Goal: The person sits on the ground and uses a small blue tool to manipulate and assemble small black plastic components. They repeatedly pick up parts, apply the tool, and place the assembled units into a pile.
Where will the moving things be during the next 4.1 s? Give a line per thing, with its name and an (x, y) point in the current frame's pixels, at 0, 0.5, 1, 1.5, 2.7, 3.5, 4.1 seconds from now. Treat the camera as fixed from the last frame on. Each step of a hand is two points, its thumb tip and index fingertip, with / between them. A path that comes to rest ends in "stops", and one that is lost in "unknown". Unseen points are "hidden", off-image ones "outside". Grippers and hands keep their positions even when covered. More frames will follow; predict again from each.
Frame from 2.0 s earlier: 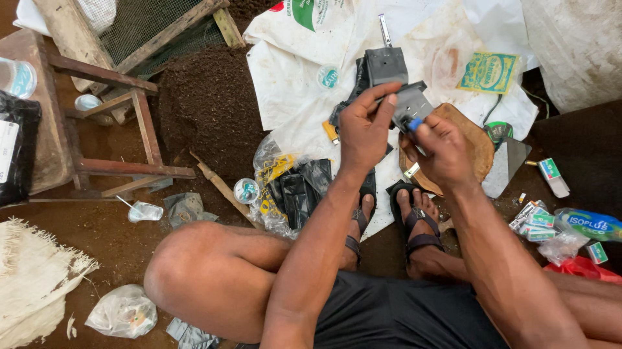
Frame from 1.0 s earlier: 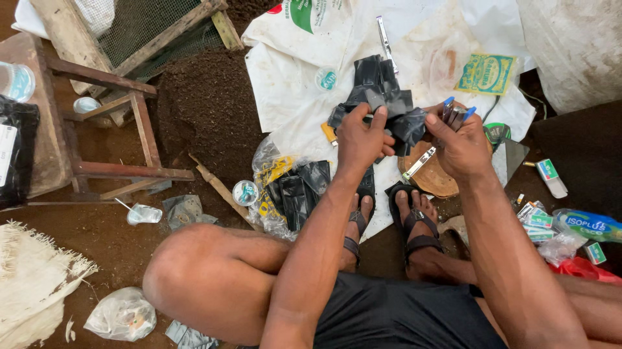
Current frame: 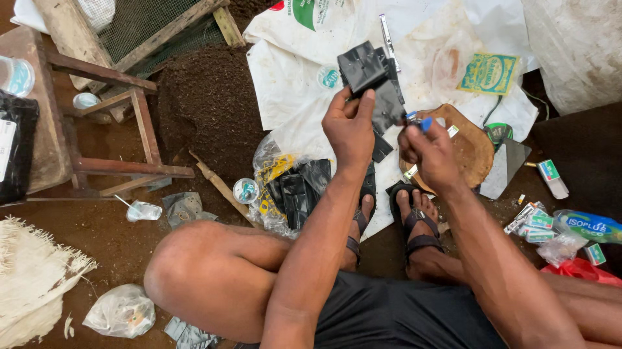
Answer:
blue stapler: (418, 124) (403, 132) (406, 135) (407, 133) (417, 129) (403, 134) (402, 137)
folded bunch of black polybags: (373, 81) (372, 81) (381, 85) (385, 87) (386, 88) (385, 86) (388, 82)
left hand: (370, 93)/(363, 85) (369, 90)/(362, 81) (376, 93)/(370, 85) (382, 96)/(376, 86) stops
right hand: (408, 125)/(403, 132) (412, 129)/(397, 124) (412, 129)/(397, 128) (414, 125)/(402, 127) (427, 121)/(415, 118) (408, 130)/(396, 134) (421, 130)/(399, 129)

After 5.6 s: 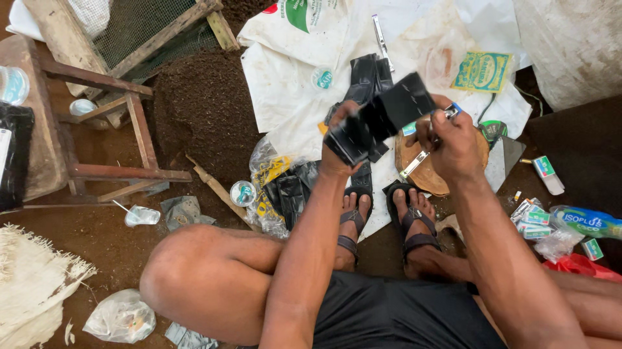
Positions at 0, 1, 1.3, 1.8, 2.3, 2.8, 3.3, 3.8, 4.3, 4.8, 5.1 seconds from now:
blue stapler: (443, 119) (443, 121) (434, 123) (406, 147) (336, 164) (283, 221) (279, 212) (342, 143) (377, 135) (383, 124) (372, 120)
folded bunch of black polybags: (379, 118) (401, 126) (397, 130) (384, 162) (316, 180) hidden hidden hidden hidden hidden hidden
left hand: (350, 116)/(355, 114) (393, 139)/(382, 117) (387, 144)/(377, 120) (378, 157)/(356, 145) (219, 112)/(237, 104) (230, 118)/(247, 121) (300, 127)/(304, 132) (307, 125)/(304, 126) (344, 138)/(343, 128) (352, 145)/(351, 127) (347, 140)/(346, 127)
right hand: (440, 116)/(419, 99) (411, 131)/(431, 90) (420, 118)/(424, 119) (390, 161)/(397, 156) (322, 175)/(327, 168) (270, 235)/(274, 229) (275, 227)/(273, 218) (328, 149)/(330, 141) (372, 141)/(374, 129) (371, 124)/(376, 120) (357, 106)/(371, 119)

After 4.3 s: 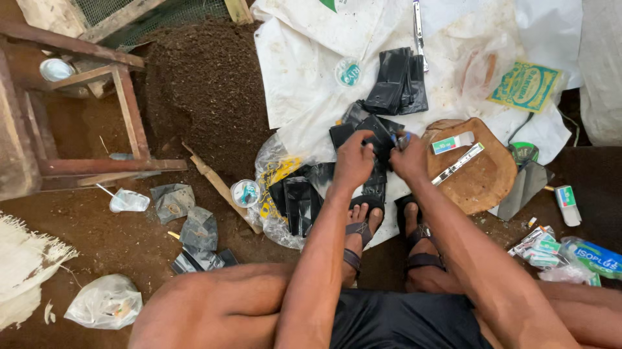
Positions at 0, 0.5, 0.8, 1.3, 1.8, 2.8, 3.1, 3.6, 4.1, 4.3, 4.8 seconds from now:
blue stapler: (401, 141) (410, 131) (399, 124) (380, 112) (396, 126) (449, 97) (410, 111) (397, 129) (397, 129) (343, 165) (334, 172)
flat black polybag: hidden hidden hidden hidden (372, 139) (422, 110) (371, 92) (367, 89) stops
folded black polybag: (345, 138) (340, 142) (340, 142) (339, 146) (339, 150) (345, 148) (347, 151) (341, 152) (319, 191) (319, 191) hidden
left hand: (368, 145)/(368, 134) (374, 151)/(374, 130) (368, 143)/(369, 128) (353, 133)/(353, 122) (327, 144)/(315, 143) (341, 155)/(327, 159) (348, 170)/(340, 162) (336, 159)/(334, 155) (294, 144)/(294, 141) (260, 176)/(259, 171) (301, 209)/(264, 195)
right hand: (394, 147)/(399, 133) (398, 129)/(403, 124) (383, 105)/(395, 120) (372, 111)/(381, 113) (372, 143)/(395, 123) (425, 107)/(434, 104) (392, 118)/(397, 105) (380, 146)/(399, 142) (379, 129)/(387, 131) (331, 175)/(331, 171) (324, 192)/(338, 172)

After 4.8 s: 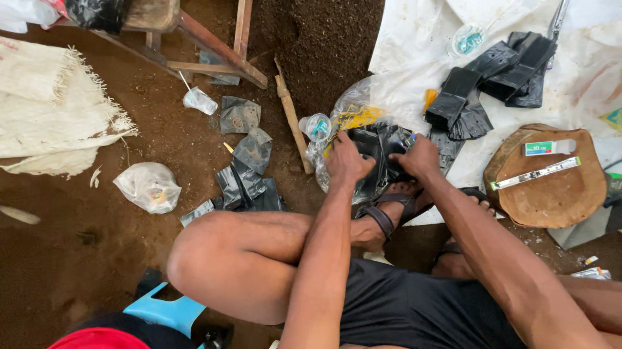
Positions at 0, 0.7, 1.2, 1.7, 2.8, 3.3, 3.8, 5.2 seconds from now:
blue stapler: (409, 142) (415, 135) (376, 154) (418, 138) (540, 124) outside (612, 160) (552, 150)
fanned stack of black polybags: (382, 150) (371, 158) (360, 155) (381, 160) (485, 87) (569, 90) (570, 81) (572, 83)
left hand: (372, 160)/(342, 137) (343, 153)/(327, 137) (340, 154)/(326, 136) (352, 146)/(335, 139) (494, 83)/(510, 70) (567, 91)/(567, 80) (570, 106)/(563, 84) (566, 109)/(555, 97)
right hand: (392, 157)/(413, 144) (403, 147)/(418, 131) (370, 171)/(377, 150) (406, 158)/(405, 145) (504, 125)/(514, 120) (584, 125)/(585, 134) (568, 147)/(579, 139) (560, 153)/(549, 140)

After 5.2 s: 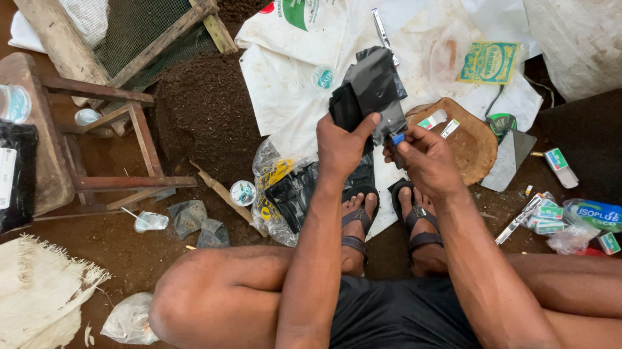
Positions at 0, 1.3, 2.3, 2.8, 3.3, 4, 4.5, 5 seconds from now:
blue stapler: (398, 143) (414, 142) (416, 140) (411, 146) (463, 143) (462, 150) stops
green stapler: (448, 130) (448, 130) (448, 130) (448, 130) (448, 130) (438, 135) (433, 141) (434, 141)
fanned stack of black polybags: (369, 97) (367, 103) (371, 105) (358, 104) (353, 109) (355, 111) (354, 109) (360, 105)
left hand: (377, 116)/(369, 109) (378, 122)/(371, 110) (382, 125)/(375, 116) (368, 119)/(359, 109) (363, 122)/(354, 111) (366, 123)/(357, 115) (366, 121)/(357, 110) (367, 120)/(360, 109)
right hand: (401, 145)/(393, 136) (415, 141)/(405, 132) (417, 136)/(409, 131) (401, 149)/(409, 141) (456, 146)/(473, 145) (412, 159)/(438, 149) (446, 162)/(457, 155) (438, 150)/(446, 148)

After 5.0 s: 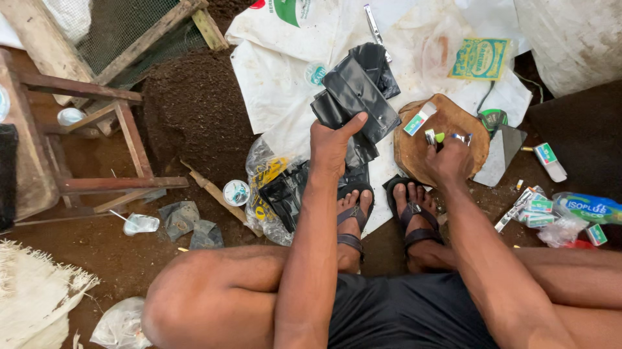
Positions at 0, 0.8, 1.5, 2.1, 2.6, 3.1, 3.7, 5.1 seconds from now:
green stapler: (434, 140) (339, 166) (345, 166) hidden hidden (360, 169) (420, 132) (440, 117)
fanned stack of black polybags: (356, 103) (343, 95) (363, 99) (364, 99) (375, 103) (395, 99) (408, 100) (393, 100)
left hand: (363, 118)/(355, 107) (354, 111)/(343, 97) (375, 115)/(365, 109) (376, 114)/(365, 106) (386, 119)/(375, 109) (402, 117)/(393, 106) (413, 117)/(404, 106) (402, 119)/(393, 109)
right hand: (432, 147)/(439, 145) (395, 146)/(404, 140) (389, 147)/(399, 141) (408, 152)/(392, 125) (407, 160)/(396, 139) (420, 154)/(415, 139) (423, 150)/(423, 135) (437, 139)/(431, 130)

